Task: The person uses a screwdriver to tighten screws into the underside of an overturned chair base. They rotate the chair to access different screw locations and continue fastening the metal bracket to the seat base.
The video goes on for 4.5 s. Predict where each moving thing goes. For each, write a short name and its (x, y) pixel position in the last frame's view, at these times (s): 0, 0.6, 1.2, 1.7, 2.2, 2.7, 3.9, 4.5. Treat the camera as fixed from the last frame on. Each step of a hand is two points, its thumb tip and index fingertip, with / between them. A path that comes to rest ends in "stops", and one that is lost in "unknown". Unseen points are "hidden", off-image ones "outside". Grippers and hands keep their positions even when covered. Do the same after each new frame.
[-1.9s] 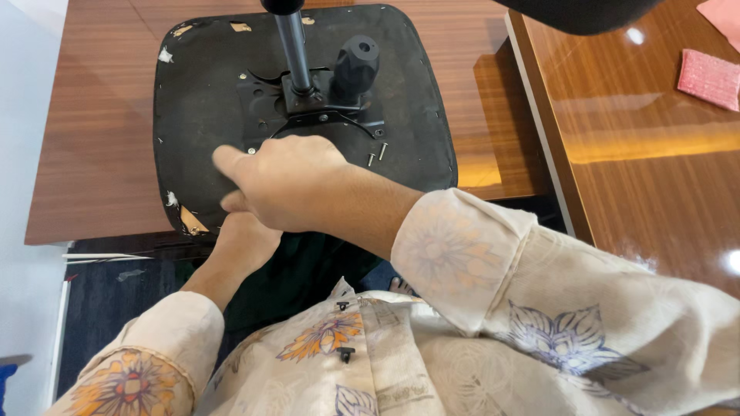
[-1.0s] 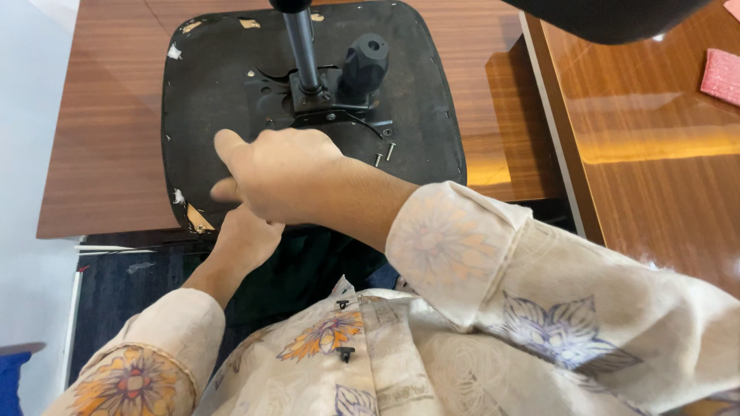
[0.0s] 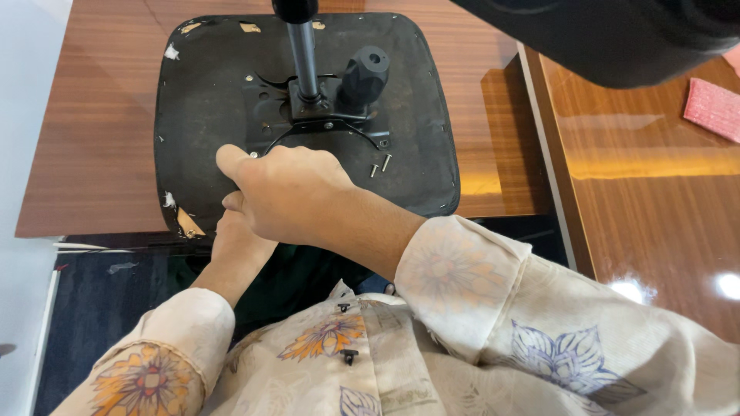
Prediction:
black-handled screwdriver: hidden hidden hidden (277, 168) (284, 172) (292, 167) hidden (265, 167)
left hand: (287, 198)/(243, 205) (287, 215)/(263, 203) (283, 215)/(262, 208) (274, 225)/(272, 203) (276, 223)/(275, 197) (275, 226)/(277, 193) (295, 213)/(287, 205) (307, 209)/(303, 194)
right hand: (231, 206)/(249, 179) (220, 221)/(238, 190) (235, 211)/(240, 188) (274, 171)/(268, 138) (281, 178)/(273, 153) (292, 175)/(288, 149) (261, 203)/(232, 163) (261, 190)/(237, 148)

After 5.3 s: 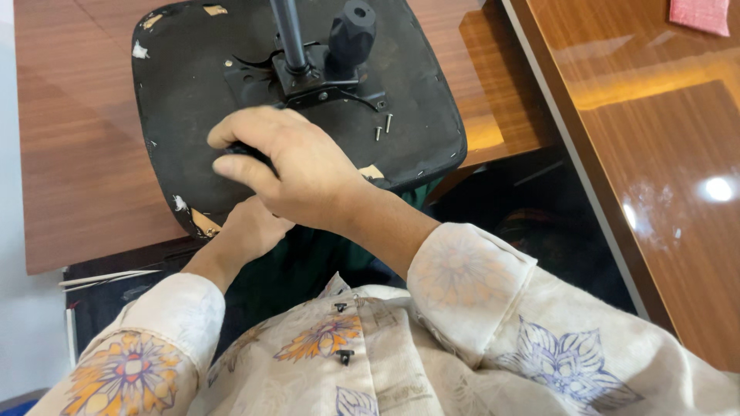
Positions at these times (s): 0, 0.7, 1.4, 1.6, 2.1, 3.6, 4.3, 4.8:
black-handled screwdriver: (244, 153) (253, 143) (247, 141) (257, 154) (256, 155) hidden hidden (233, 165)
left hand: (301, 207)/(299, 190) (305, 191)/(304, 167) (302, 199)/(299, 187) (303, 203)/(303, 181) (285, 216)/(280, 202) (277, 233)/(268, 226) (280, 231)/(270, 204) (281, 234)/(266, 227)
right hand: (223, 167)/(219, 144) (225, 157)/(232, 137) (248, 148)/(226, 130) (230, 174)/(234, 144) (240, 167)/(224, 138) (219, 196)/(199, 165) (223, 207)/(210, 173) (227, 184)/(211, 156)

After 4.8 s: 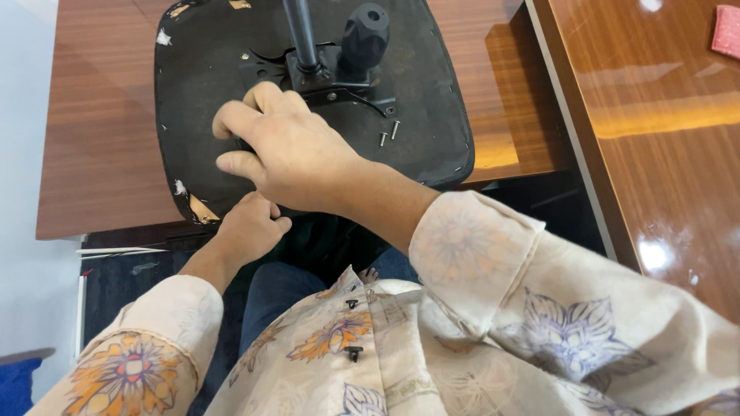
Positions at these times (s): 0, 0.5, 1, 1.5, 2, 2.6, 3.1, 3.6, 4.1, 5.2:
black-handled screwdriver: (243, 146) (228, 155) (230, 142) (235, 164) (238, 162) (232, 155) (227, 149) (230, 144) (239, 146) hidden
left hand: (286, 224)/(273, 216) (294, 212)/(294, 190) (282, 224)/(274, 196) (290, 225)/(289, 195) (290, 228)/(283, 208) (297, 212)/(293, 196) (280, 200)/(274, 175) (266, 168)/(257, 158) (269, 163)/(255, 152) (274, 174)/(257, 145)
right hand: (236, 163)/(223, 134) (233, 175)/(197, 146) (237, 160)/(210, 127) (214, 180)/(199, 146) (218, 176)/(206, 156) (212, 169)/(189, 147) (218, 165)/(209, 142) (233, 149)/(210, 137) (229, 154)/(223, 134) (243, 173)/(234, 148)

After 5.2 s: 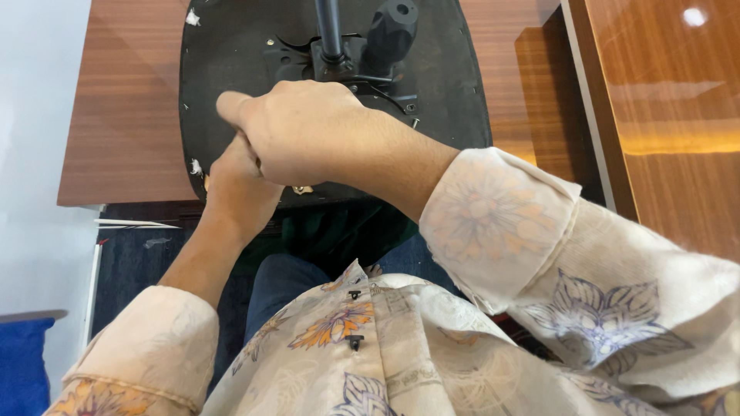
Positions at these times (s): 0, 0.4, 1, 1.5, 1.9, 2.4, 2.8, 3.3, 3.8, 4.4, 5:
left hand: (292, 157)/(277, 126) (292, 155)/(273, 127) (297, 161)/(285, 136) (297, 165)/(289, 144) (290, 168)/(280, 148) (293, 165)/(282, 146) (286, 162)/(276, 136) (288, 160)/(283, 142) (285, 168)/(280, 149) (288, 160)/(285, 137) (300, 157)/(291, 143)
right hand: (262, 152)/(255, 126) (256, 151)/(259, 129) (270, 155)/(260, 127) (265, 157)/(256, 132) (255, 159)/(263, 135) (275, 161)/(270, 127) (260, 157)/(265, 130) (270, 165)/(254, 130) (261, 164)/(258, 140) (264, 152)/(260, 132) (269, 148)/(256, 133)

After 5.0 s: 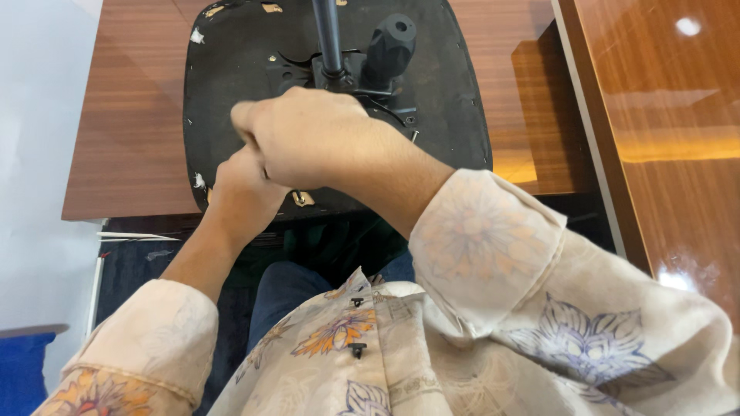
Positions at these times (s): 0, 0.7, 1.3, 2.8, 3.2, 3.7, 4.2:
left hand: (299, 164)/(290, 150) (300, 171)/(292, 164) (299, 165)/(287, 141) (299, 167)/(292, 134) (309, 174)/(285, 144) (298, 175)/(279, 151) (303, 175)/(288, 149)
right hand: (268, 156)/(255, 142) (247, 154)/(266, 123) (267, 153)/(264, 135) (262, 148)/(271, 129) (263, 140)/(283, 129) (261, 159)/(261, 130) (263, 156)/(275, 140)

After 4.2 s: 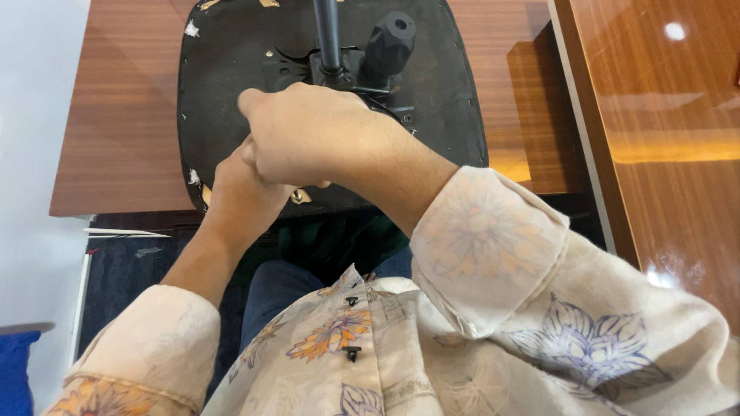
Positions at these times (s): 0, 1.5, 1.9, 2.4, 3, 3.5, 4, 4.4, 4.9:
left hand: (305, 174)/(290, 148) (293, 169)/(286, 154) (289, 171)/(282, 160) (287, 174)/(280, 158) (293, 177)/(288, 165) (300, 172)/(293, 153) (305, 169)/(297, 149) (310, 174)/(287, 158) (303, 168)/(288, 143)
right hand: (266, 155)/(278, 138) (254, 162)/(275, 145) (271, 173)/(257, 157) (273, 171)/(260, 159) (278, 178)/(270, 168) (275, 173)/(269, 155) (284, 171)/(275, 141) (264, 151)/(282, 129) (272, 156)/(273, 122)

